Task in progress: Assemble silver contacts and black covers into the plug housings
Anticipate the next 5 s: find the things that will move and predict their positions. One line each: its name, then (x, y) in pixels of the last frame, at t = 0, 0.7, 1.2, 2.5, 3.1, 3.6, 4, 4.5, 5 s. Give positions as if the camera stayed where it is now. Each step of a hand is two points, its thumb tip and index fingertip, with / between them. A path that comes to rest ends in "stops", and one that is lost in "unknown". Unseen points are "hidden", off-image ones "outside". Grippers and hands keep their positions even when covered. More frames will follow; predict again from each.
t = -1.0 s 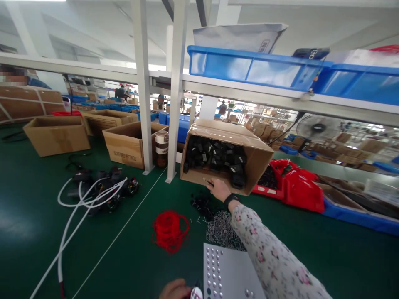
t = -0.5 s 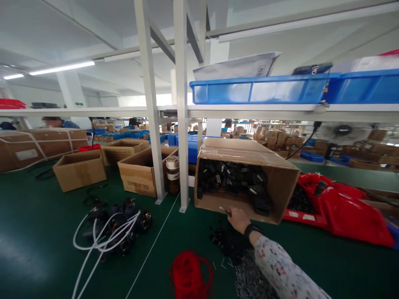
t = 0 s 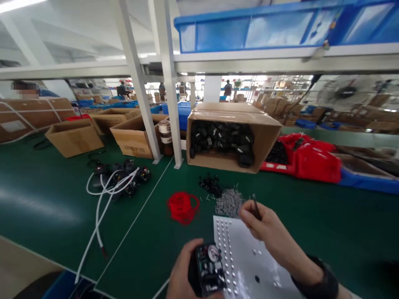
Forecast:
black plug housing with white cable: (209, 268) (236, 294) outside (213, 281) (211, 284) (214, 294) (231, 284) (257, 292) (251, 292)
metal tweezers: (256, 208) outside outside (183, 177) (199, 172) outside (321, 225) (349, 233) (314, 253)
red rubber ring: hidden hidden hidden hidden (190, 181) (307, 241) (308, 239) (327, 221) hidden
left hand: outside/(206, 247) outside/(235, 269) outside/(237, 276) outside/(215, 269) outside/(213, 266) outside/(209, 265) outside/(218, 254) outside/(245, 256) outside/(262, 270)
right hand: (240, 210)/(243, 219) outside outside (178, 183)/(179, 186) (189, 183)/(197, 184) (378, 278)/(370, 282) (313, 231)/(324, 240) (332, 234)/(338, 238) unknown

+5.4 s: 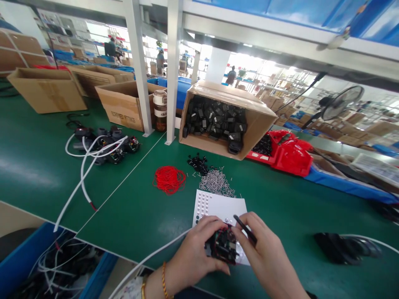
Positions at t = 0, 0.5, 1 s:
metal tweezers: (245, 229) (234, 217) (227, 218)
left hand: (239, 285)/(229, 228) (236, 282)/(215, 214) (235, 282)/(216, 232)
right hand: (234, 226)/(235, 233) (228, 223)/(231, 228) (223, 218)/(226, 230)

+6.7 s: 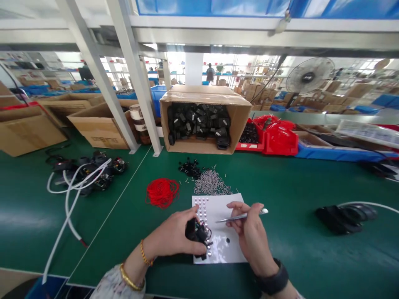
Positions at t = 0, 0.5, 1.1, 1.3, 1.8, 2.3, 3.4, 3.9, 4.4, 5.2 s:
black plug housing with white cable: (198, 236) (199, 254) (197, 249) (197, 247) (197, 246) (196, 245) (192, 231) stops
metal tweezers: (243, 216) (241, 258) (233, 216) (234, 216) (232, 215) (232, 215) (226, 233) stops
white sheet of silver contacts: (219, 227) (224, 245) (219, 252) stops
left hand: (203, 253)/(205, 213) (207, 282)/(205, 227) (205, 276)/(209, 228) (205, 275)/(207, 226) (207, 274)/(202, 228) (207, 272)/(202, 230) (201, 251)/(189, 214) (200, 250)/(189, 213) (201, 250)/(189, 212) (199, 245)/(183, 211)
right hand: (258, 202)/(232, 207) (238, 266)/(233, 243) (215, 210)/(221, 214) (216, 209)/(220, 213) (215, 210)/(218, 215) (215, 210)/(218, 215) (216, 229)/(216, 231) (213, 228)/(213, 231) stops

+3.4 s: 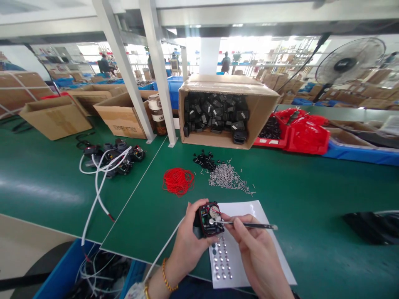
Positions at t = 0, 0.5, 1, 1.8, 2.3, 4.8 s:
left hand: (217, 239)/(207, 203) (217, 237)/(207, 202) (217, 237)/(207, 201) (215, 232)/(201, 199) (214, 229)/(205, 212) unknown
right hand: (237, 219)/(235, 222) (234, 218)/(232, 221) (232, 219)/(231, 222) (231, 218)/(230, 220) (231, 218)/(229, 220) (238, 136)/(245, 134)

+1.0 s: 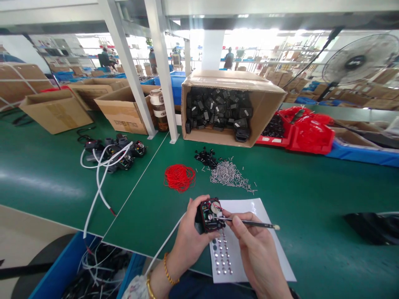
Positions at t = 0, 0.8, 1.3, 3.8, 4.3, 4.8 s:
black plastic cover: hidden hidden hidden (243, 130) (255, 148) (295, 214)
left hand: (219, 234)/(209, 198) (217, 229)/(203, 196) (216, 226)/(207, 209) unknown
right hand: (235, 217)/(233, 219) (234, 215)/(232, 218) (233, 215)/(231, 217) (241, 134)/(248, 132) (250, 150)/(256, 141) (290, 211)/(292, 196)

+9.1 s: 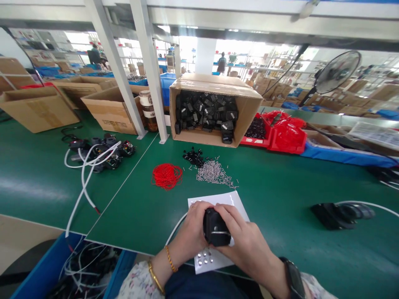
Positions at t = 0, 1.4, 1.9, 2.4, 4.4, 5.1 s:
black plug housing with white cable: (214, 227) (215, 221) (216, 220) (215, 221) (215, 217) (218, 222)
metal tweezers: hidden (264, 249) (260, 250) (260, 250) (340, 267) hidden
black plastic cover: (218, 224) (245, 210) stops
left hand: (213, 234)/(215, 210) (222, 236)/(213, 206) (227, 237)/(214, 206) (227, 236)/(213, 207) (217, 229)/(209, 205) (224, 239)/(215, 204)
right hand: (218, 237)/(214, 208) (250, 238)/(241, 235) (236, 237)/(236, 235) (236, 236)/(233, 235) (335, 263)/(299, 247) (244, 205)/(241, 198)

